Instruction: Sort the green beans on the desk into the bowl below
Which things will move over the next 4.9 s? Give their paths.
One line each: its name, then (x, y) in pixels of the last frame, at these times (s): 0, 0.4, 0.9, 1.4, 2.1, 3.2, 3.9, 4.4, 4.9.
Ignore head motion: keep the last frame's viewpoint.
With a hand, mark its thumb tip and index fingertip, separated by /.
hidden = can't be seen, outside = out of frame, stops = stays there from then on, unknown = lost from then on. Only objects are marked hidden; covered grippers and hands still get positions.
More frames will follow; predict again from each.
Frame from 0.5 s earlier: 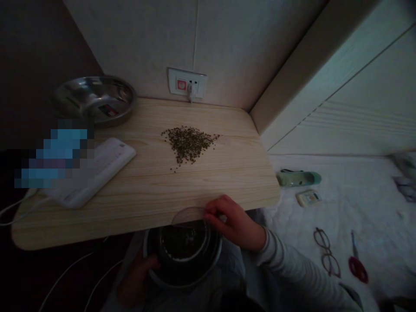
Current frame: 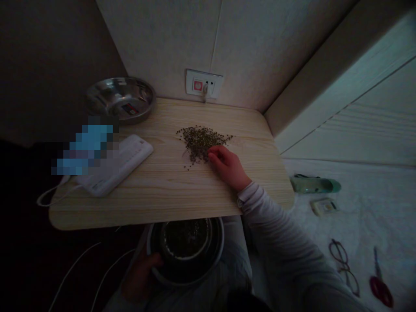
clear plastic protractor: (196, 157) (193, 159) (189, 170) (184, 200) (203, 144) (193, 166) (192, 176) (195, 187) (195, 197)
left hand: (167, 254)/(165, 238) (168, 251)/(167, 229) (164, 254)/(158, 224) (164, 255)/(157, 233) (166, 260)/(168, 251) (166, 255)/(168, 244) (166, 254)/(169, 247) (168, 254)/(169, 229) (168, 256)/(168, 226)
right hand: (210, 156)/(207, 155) (208, 158)/(205, 157) (204, 167)/(200, 167) (198, 196)/(196, 195) (215, 148)/(212, 146) (206, 164)/(203, 163) (206, 174)/(204, 173) (210, 184)/(208, 184) (209, 194)/(208, 194)

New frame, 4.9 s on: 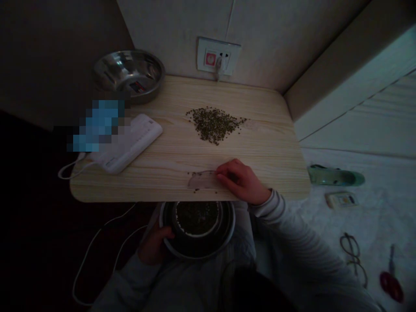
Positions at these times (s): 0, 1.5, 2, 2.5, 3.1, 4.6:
clear plastic protractor: (203, 180) (213, 170) (210, 172) (209, 172) (206, 168) (220, 154)
nested steel bowls with green beans: (198, 224) (196, 225) (195, 225) (196, 225) (191, 224) (189, 223)
left hand: (177, 232)/(177, 207) (176, 233)/(178, 208) (175, 231)/(175, 209) (176, 232)/(175, 206) (172, 229)/(173, 220) (170, 230)/(172, 220)
right hand: (219, 178)/(217, 177) (228, 174)/(227, 173) (226, 177)/(225, 174) (225, 176)/(223, 174) (221, 173)/(220, 172) (238, 159)/(235, 158)

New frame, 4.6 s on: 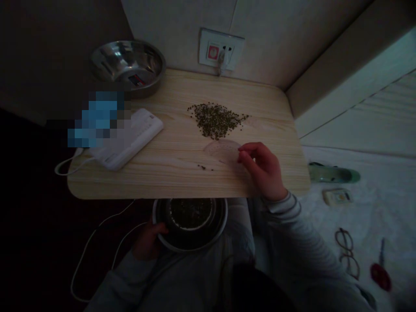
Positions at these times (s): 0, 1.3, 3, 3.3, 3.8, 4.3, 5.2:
clear plastic protractor: (222, 151) (218, 162) (217, 166) (216, 167) (211, 173) (208, 182) (232, 162)
right hand: (241, 156)/(238, 154) (236, 162)/(233, 161) (234, 166)/(231, 165) (232, 167)/(229, 165) (227, 173)/(224, 172) (223, 181)/(221, 180) (248, 162)/(247, 164)

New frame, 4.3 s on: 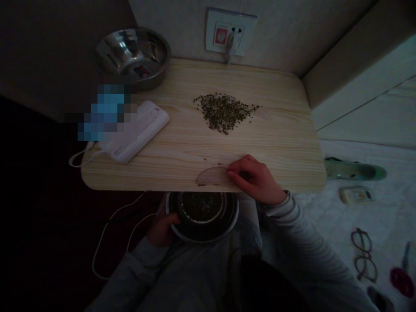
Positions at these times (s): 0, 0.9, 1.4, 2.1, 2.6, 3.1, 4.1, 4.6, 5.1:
clear plastic protractor: (214, 176) (240, 156) (236, 160) (228, 161) (228, 162) (217, 174) (215, 183) (221, 163) (223, 159)
left hand: (182, 218)/(184, 199) (182, 219)/(185, 207) (185, 217)/(187, 209) (185, 217)/(186, 209) (184, 218)/(190, 199) (184, 217)/(188, 194) (183, 218)/(187, 193) (183, 217)/(185, 213) (183, 218)/(188, 206)
right hand: (230, 175)/(228, 174) (257, 156)/(256, 157) (253, 159)/(252, 161) (245, 162)/(244, 163) (245, 163)/(244, 164) (233, 173)/(231, 173) (230, 179)/(228, 179) (234, 169)/(236, 169) (238, 165)/(240, 166)

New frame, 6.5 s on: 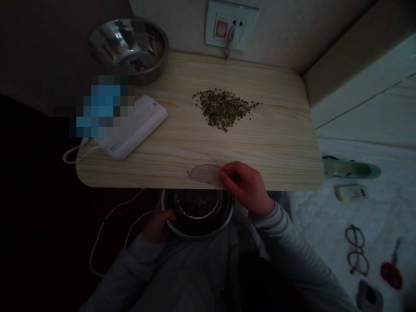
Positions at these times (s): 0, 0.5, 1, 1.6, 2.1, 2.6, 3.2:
clear plastic protractor: (206, 174) (196, 166) (182, 182) (194, 146) (208, 143) (228, 154) (249, 146)
nested steel bowls with green beans: (198, 208) (195, 207) (189, 207) (188, 209) (190, 209) (191, 208) (193, 208)
left hand: (179, 215)/(183, 192) (177, 214)/(179, 191) (174, 213)/(176, 194) (173, 212)/(172, 204) (173, 212)/(173, 205) (175, 212)/(175, 200) (176, 212)/(174, 198)
right hand: (221, 176)/(222, 176) (212, 172)/(211, 170) (197, 187)/(196, 185) (202, 153)/(205, 156) (213, 146)/(215, 158) (232, 160)/(235, 172) (262, 153)/(257, 160)

